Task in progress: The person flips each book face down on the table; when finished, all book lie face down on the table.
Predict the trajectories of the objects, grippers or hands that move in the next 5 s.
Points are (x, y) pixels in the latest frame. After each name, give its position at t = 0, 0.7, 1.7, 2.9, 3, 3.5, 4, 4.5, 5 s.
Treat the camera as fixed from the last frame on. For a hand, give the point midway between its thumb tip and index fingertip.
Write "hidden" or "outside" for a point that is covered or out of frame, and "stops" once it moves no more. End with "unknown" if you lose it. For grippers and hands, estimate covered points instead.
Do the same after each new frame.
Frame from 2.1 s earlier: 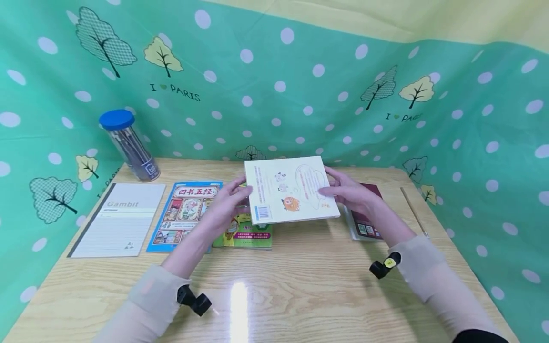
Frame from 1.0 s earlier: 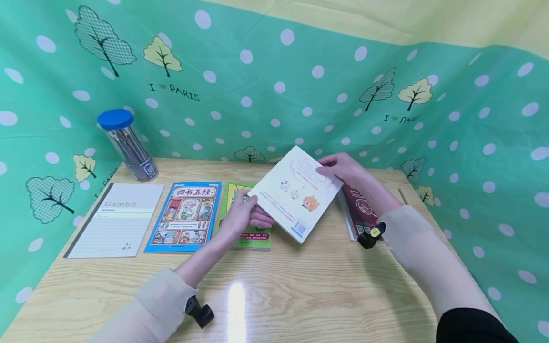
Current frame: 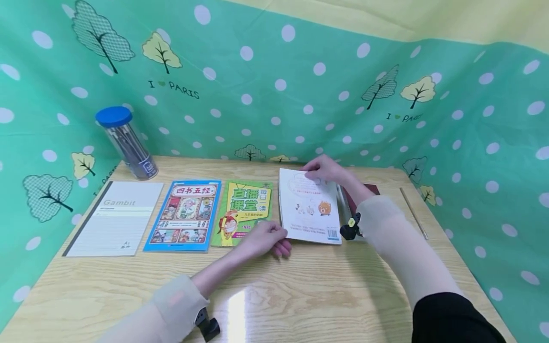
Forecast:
left hand: (285, 237) (285, 242) (285, 245) (255, 212) (249, 212) (236, 215) (233, 214) (229, 213) (222, 212)
right hand: (301, 172) (296, 182) (297, 185) (271, 176) (268, 177) (259, 185) (256, 190) stops

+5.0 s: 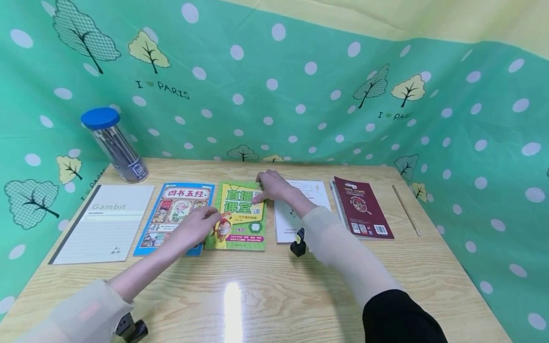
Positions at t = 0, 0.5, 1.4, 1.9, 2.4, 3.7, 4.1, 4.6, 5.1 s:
green book: (239, 215) (240, 215) (240, 211) (243, 201) (253, 185) (267, 182) (269, 181) (270, 176) (271, 172)
left hand: (215, 213) (211, 212) (211, 216) (210, 199) (207, 175) (216, 173) (217, 173) (215, 172) (214, 170)
right hand: (250, 192) (250, 192) (252, 187) (265, 174) (290, 170) (310, 176) (311, 176) (313, 174) (313, 170)

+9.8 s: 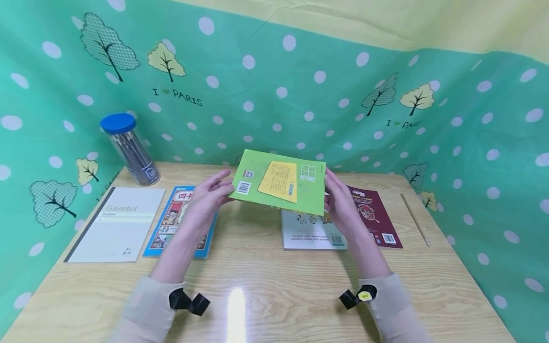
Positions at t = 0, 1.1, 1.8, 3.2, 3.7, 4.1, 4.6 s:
green book: (280, 180) (268, 191) (264, 201) (251, 212) stops
left hand: (227, 179) (227, 198) (231, 212) (224, 240) (222, 235) (222, 233) (221, 228)
right hand: (320, 170) (297, 179) (287, 173) (256, 189) (256, 191) (256, 191) (253, 188)

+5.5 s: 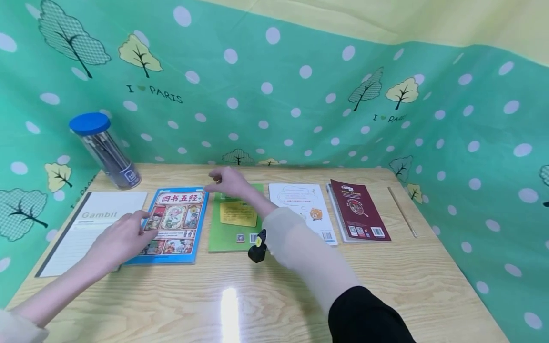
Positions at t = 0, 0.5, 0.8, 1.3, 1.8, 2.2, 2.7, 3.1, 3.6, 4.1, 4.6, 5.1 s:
blue illustrated book: (171, 224) (171, 224) (171, 225) (171, 226) (172, 227) (171, 228) (170, 225) (178, 218) (212, 204) (244, 199) (263, 194) (264, 194)
left hand: (144, 225) (138, 236) (141, 240) (146, 246) (144, 252) (145, 258) (143, 252) (148, 232) (183, 205) (207, 184) (213, 182) (214, 184)
right hand: (201, 182) (192, 195) (189, 202) (190, 208) (188, 204) (185, 203) (187, 195) (203, 183) (242, 176) (279, 182) (299, 182) (302, 181)

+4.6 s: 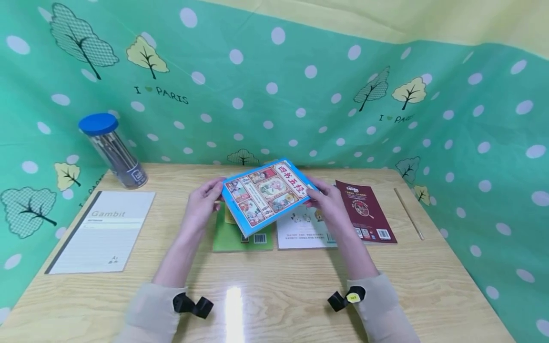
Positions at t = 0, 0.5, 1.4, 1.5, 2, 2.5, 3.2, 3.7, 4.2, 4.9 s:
blue illustrated book: (268, 194) (268, 194) (270, 190) (270, 189) (272, 184) (272, 177) (273, 172) (273, 173) (272, 180) (273, 181)
right hand: (304, 183) (307, 182) (310, 182) (310, 182) (313, 179) (316, 174) (317, 172) stops

